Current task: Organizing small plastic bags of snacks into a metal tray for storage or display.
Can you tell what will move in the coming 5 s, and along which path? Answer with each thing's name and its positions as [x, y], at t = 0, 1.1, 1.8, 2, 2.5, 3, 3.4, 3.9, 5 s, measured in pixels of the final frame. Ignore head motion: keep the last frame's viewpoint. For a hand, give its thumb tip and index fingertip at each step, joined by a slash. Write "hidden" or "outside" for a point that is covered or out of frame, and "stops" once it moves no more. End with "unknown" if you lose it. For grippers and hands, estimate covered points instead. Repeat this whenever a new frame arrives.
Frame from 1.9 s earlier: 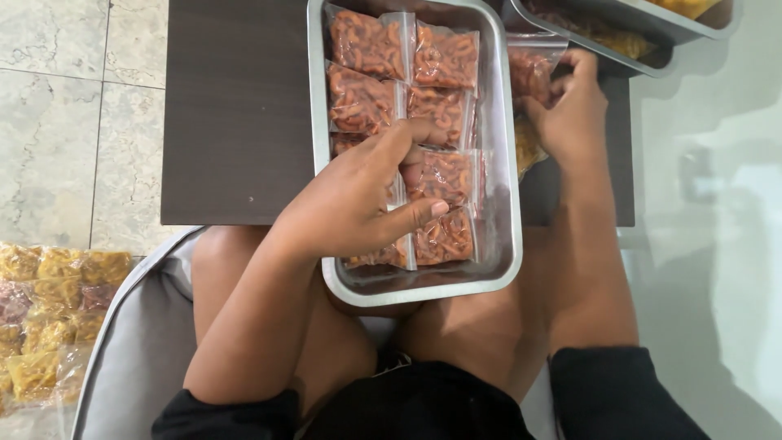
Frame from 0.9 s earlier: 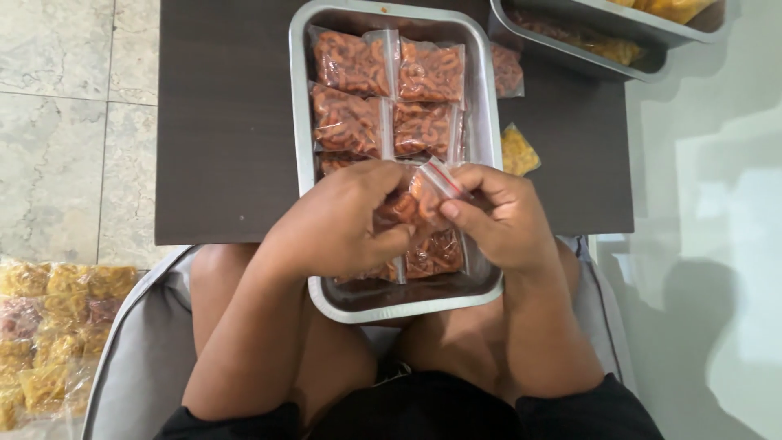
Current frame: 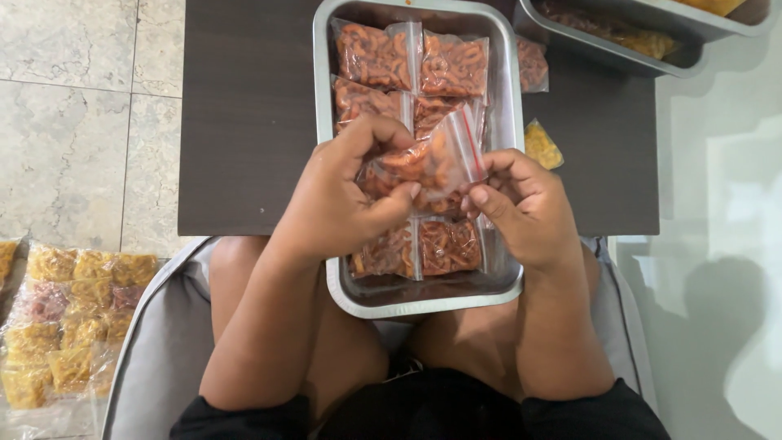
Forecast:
zip bag of red-orange snacks: [422, 167] [426, 182] [425, 186] [427, 186] [425, 196] [473, 220] [466, 201] [437, 160] [438, 207]
left hand: [402, 189]/[405, 150] [415, 193]/[422, 143] [404, 198]/[427, 147] [414, 196]/[424, 140] [428, 215]/[433, 150] [424, 230]/[440, 189] [441, 244]/[466, 209] [419, 186]/[412, 139] [417, 231]/[458, 162]
right hand: [473, 189]/[471, 173] [467, 207]/[457, 180] [463, 208]/[465, 205] [467, 201]/[470, 203] [438, 231]/[460, 228] [443, 256]/[475, 215] [476, 182]/[487, 167] [474, 200]/[479, 213] [444, 222]/[462, 201]

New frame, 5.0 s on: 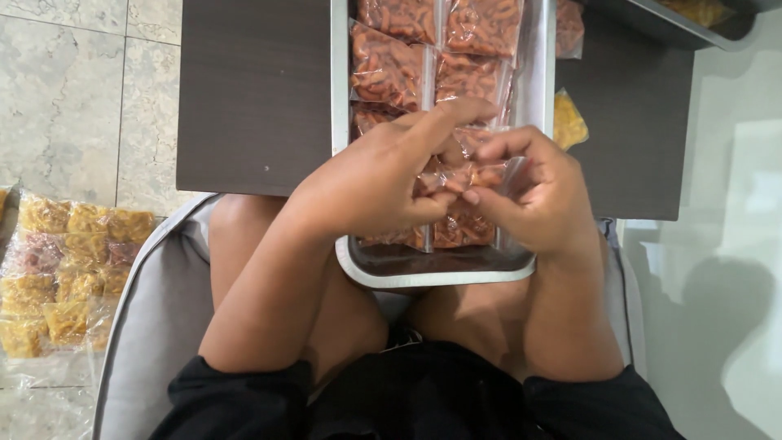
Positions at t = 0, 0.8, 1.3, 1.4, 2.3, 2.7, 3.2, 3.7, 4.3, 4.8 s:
zip bag of red-orange snacks: [462, 174] [463, 167] [450, 151] [462, 174] [408, 206] [400, 213] [389, 226] [390, 220] [401, 224] [408, 221]
left hand: [439, 198]/[493, 123] [438, 193]/[486, 105] [430, 170]/[477, 76] [439, 191]/[485, 112] [412, 84]/[421, 1] [414, 87]/[423, 5] [415, 89]/[423, 3] [423, 93]/[430, 9] [440, 104]/[447, 17] [453, 149]/[455, 151]
right hand: [466, 191]/[487, 168] [497, 162]/[516, 136] [491, 216]/[488, 124] [473, 206]/[480, 160] [433, 203]/[424, 169] [407, 251]/[401, 190] [404, 239]/[392, 230] [396, 241]/[384, 225] [410, 239]/[394, 226] [599, 66]/[587, 82]

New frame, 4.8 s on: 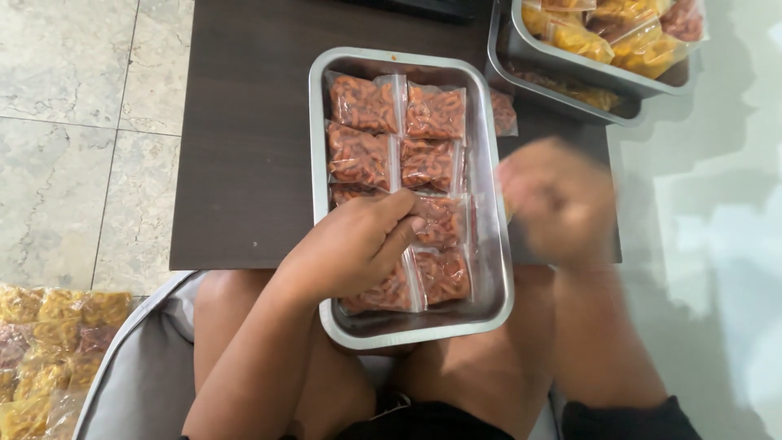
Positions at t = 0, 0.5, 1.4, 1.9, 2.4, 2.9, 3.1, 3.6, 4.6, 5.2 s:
zip bag of red-orange snacks: [502, 114] [508, 134] [414, 220] [415, 240] [428, 223] [398, 190] [415, 199] [425, 208] [422, 227] [451, 268]
left hand: [414, 223]/[416, 223] [416, 225]/[419, 224] [404, 204]/[406, 203] [418, 231]/[424, 227] [402, 202]/[409, 201] [395, 203]/[385, 174] [404, 214]/[374, 149] [417, 230]/[408, 199] [423, 244]/[425, 208] [407, 230]/[412, 149]
right hand: [518, 153]/[513, 164] [500, 149]/[502, 118] [440, 216]/[443, 215] [430, 223]/[431, 217] [468, 204]/[453, 209] [437, 214]/[432, 217] [443, 226]/[446, 158] [434, 230]/[457, 170] [430, 239]/[438, 187] [458, 292]/[454, 271]

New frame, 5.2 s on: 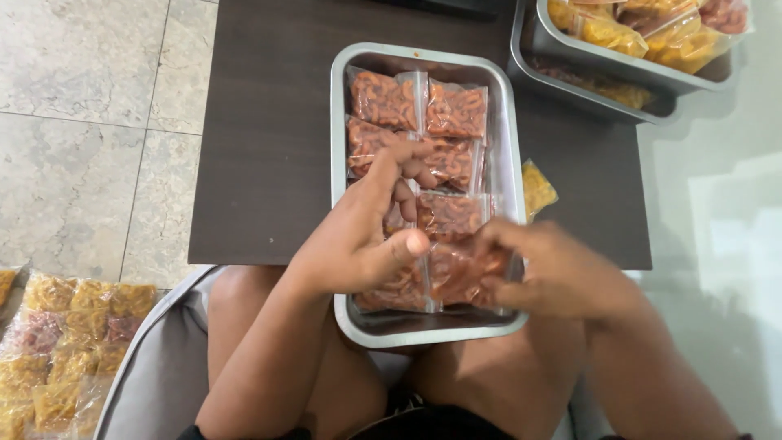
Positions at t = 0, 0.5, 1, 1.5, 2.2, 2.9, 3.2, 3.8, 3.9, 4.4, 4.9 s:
zip bag of red-orange snacks: [468, 271] [452, 274] [443, 276] [454, 282] stops
small zip bag of yellow snacks: [536, 189] [536, 189] [536, 189] [536, 189] [552, 174] [564, 150] stops
zip bag of red-orange snacks: [726, 15] [726, 15] [726, 15] [726, 15] [726, 15] [705, 13] [721, 2] [552, 172] [447, 199] [433, 226] [426, 239]
left hand: [421, 232]/[428, 147] [402, 217]/[417, 130] [365, 181]/[404, 152] [373, 188]/[408, 160] [379, 195]/[406, 161] [394, 207]/[419, 168] [394, 210]/[422, 172] [423, 230]/[433, 175] [440, 243]/[431, 176] [430, 245]/[433, 206] [434, 223]/[440, 222]
right hand: [475, 296]/[471, 274] [437, 302]/[434, 292] [433, 288]/[438, 289] [545, 213]/[546, 189] [553, 179]/[572, 163] [714, 12]/[728, 10] [722, 19]/[738, 10] [525, 177]/[519, 151] [455, 209]/[468, 191] [455, 247]/[447, 197] [441, 226]/[435, 251]

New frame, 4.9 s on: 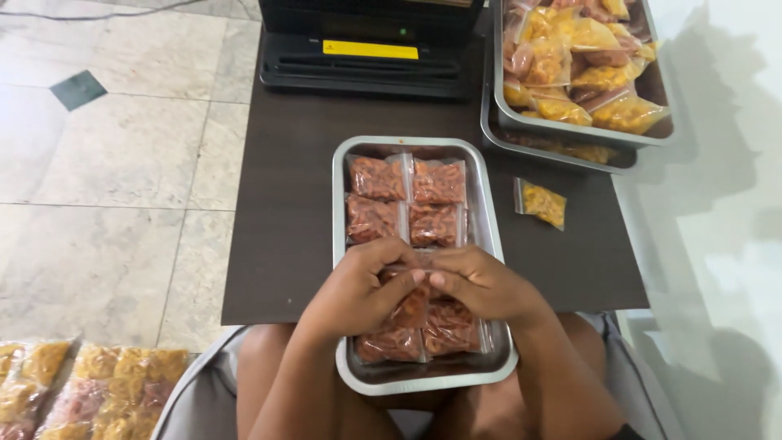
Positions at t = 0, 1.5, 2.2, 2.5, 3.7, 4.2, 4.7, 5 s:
zip bag of red-orange snacks: [415, 288] [418, 272] [412, 286] [416, 282] [410, 293] [429, 274] [417, 267] [415, 274]
left hand: [419, 274]/[424, 273] [422, 281]/[417, 250] [415, 277]/[414, 281] [413, 271]/[412, 278] [414, 287]/[411, 288] [414, 289]/[409, 286] [419, 284]/[410, 252] [409, 284]/[408, 269]
right hand: [426, 276]/[424, 298] [434, 273]/[435, 275] [426, 279]/[430, 274] [440, 265]/[440, 271] [433, 269]/[427, 276] [477, 230]/[466, 236] [465, 234]/[455, 240] [458, 299]/[433, 253]

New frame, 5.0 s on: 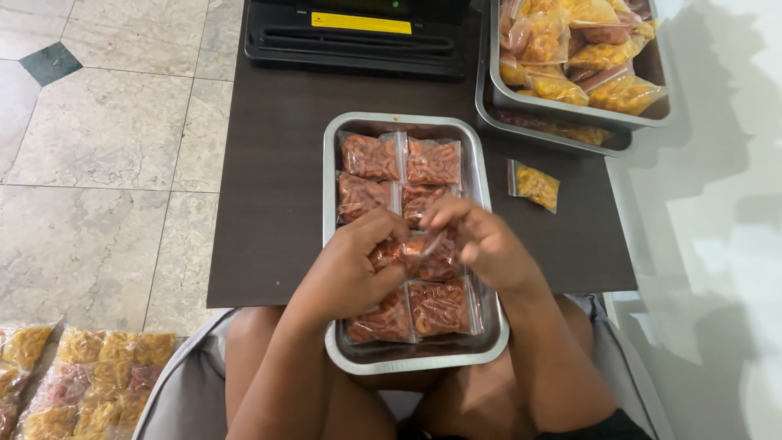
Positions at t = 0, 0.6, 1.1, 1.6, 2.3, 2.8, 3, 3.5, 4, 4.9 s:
zip bag of red-orange snacks: [413, 252] [400, 237] [408, 253] [425, 258] [403, 248] [408, 264] [411, 258] [432, 236] [424, 254] [433, 254]
left hand: [404, 265]/[403, 250] [407, 257]/[387, 218] [390, 260]/[415, 239] [394, 265]/[415, 249] [403, 255]/[400, 226] [393, 273]/[412, 205] [411, 279]/[412, 203] [411, 271]/[392, 251] [404, 279]/[396, 260] [408, 270]/[408, 253]
right hand: [454, 280]/[429, 234] [420, 253]/[425, 251] [420, 264]/[415, 229] [416, 287]/[424, 250] [422, 282]/[419, 233] [416, 278]/[414, 239] [421, 261]/[423, 234] [426, 256]/[431, 235] [417, 281]/[427, 259] [428, 266]/[431, 219]

